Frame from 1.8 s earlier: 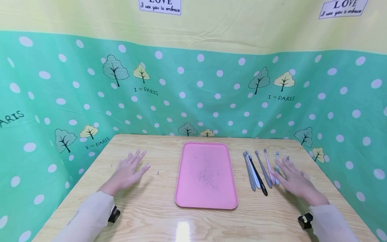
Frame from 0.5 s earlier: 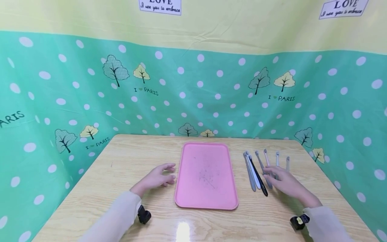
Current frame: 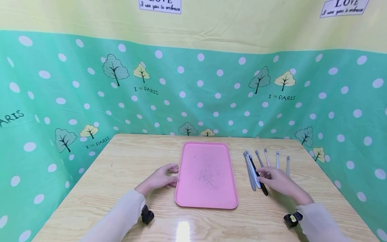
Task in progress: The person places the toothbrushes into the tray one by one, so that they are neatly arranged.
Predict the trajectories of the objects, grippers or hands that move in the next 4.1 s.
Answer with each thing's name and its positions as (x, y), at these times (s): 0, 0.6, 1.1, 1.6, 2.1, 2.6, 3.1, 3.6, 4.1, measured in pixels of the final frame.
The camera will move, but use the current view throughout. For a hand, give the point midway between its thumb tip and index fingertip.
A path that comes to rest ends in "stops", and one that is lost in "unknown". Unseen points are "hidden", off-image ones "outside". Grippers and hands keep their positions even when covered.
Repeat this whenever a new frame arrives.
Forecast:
gray toothbrush: (250, 172) (250, 172) (247, 171) (245, 171) (241, 169) (227, 167) (211, 168) (197, 170) (187, 172)
right hand: (256, 176) (251, 177) (247, 178) (245, 180) (241, 176) (227, 175) (211, 176) (195, 178) (183, 181)

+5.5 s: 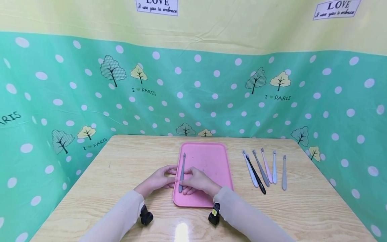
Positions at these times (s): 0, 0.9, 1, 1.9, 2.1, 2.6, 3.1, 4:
right hand: (178, 180) (185, 178) (186, 178) (208, 173) (213, 172) (228, 171) (242, 172) (254, 177)

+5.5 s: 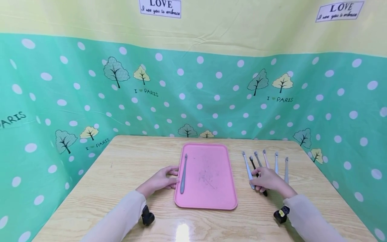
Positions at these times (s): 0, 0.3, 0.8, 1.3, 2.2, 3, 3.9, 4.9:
light blue toothbrush: (249, 171) (248, 170) (248, 169) (247, 165) (231, 162) (207, 167) (194, 174) (190, 175)
right hand: (250, 180) (249, 180) (250, 181) (249, 179) (230, 174) (205, 180) (191, 183) (186, 182)

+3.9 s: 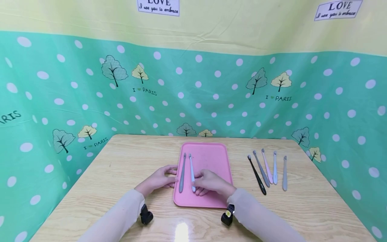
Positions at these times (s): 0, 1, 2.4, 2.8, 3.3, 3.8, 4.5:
right hand: (190, 182) (185, 181) (185, 180) (185, 180) (185, 180) (192, 177) (212, 181)

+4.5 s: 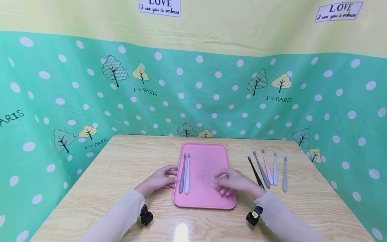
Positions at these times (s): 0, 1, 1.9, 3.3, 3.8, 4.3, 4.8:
black toothbrush: (257, 175) (257, 175) (257, 175) (255, 177) (253, 174) (243, 170) (230, 169)
right hand: (213, 181) (246, 182) (260, 183) (258, 188) (256, 185) (244, 181) (231, 178)

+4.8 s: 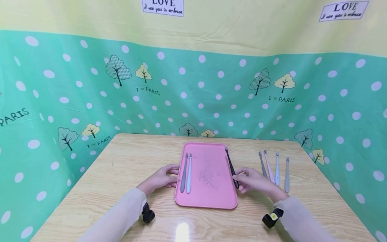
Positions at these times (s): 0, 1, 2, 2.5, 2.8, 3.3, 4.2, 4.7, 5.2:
black toothbrush: (232, 169) (208, 173) (197, 174) stops
right hand: (232, 178) (207, 184) (195, 184) (194, 184) (193, 185) (193, 183) (193, 181) (195, 180) (201, 178)

